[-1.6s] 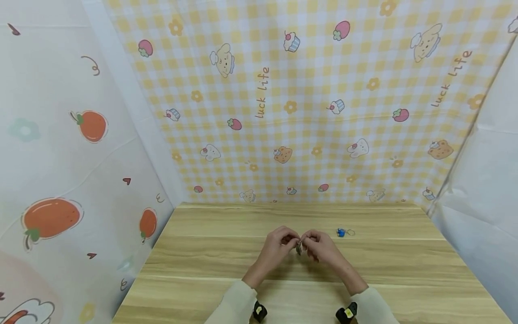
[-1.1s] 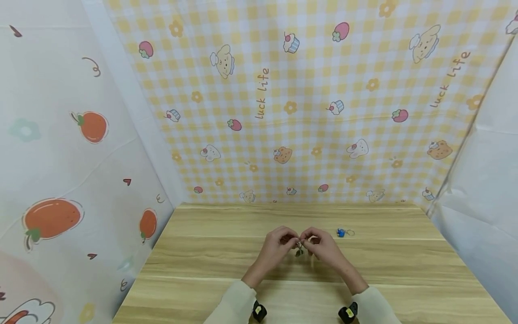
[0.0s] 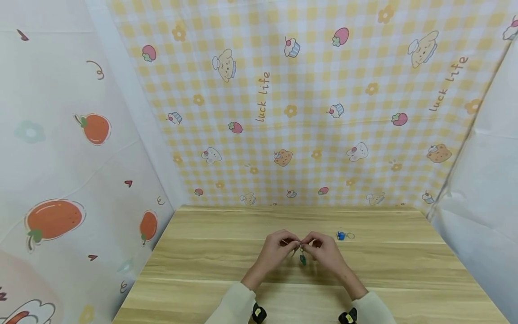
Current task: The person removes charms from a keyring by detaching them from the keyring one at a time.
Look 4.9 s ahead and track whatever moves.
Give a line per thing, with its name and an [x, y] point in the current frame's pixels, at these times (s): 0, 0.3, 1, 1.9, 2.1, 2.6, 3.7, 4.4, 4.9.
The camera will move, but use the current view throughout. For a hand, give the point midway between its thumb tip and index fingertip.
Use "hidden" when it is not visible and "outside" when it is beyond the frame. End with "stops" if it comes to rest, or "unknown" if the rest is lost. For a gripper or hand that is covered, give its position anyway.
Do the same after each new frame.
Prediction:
metal keyring with key: [296, 249] [297, 249] [295, 248] [296, 248] [297, 249] [296, 250] [289, 247] [284, 238] [277, 236]
green charm with clasp: [303, 258] [303, 253] [298, 254] [300, 255] [302, 257] [302, 253] [312, 240] [327, 244] [338, 243]
left hand: [298, 244] [299, 245] [296, 243] [297, 244] [298, 244] [299, 244] [290, 240] [279, 234] [271, 231]
right hand: [299, 247] [300, 245] [297, 245] [298, 244] [299, 245] [300, 246] [315, 237] [330, 237] [343, 237]

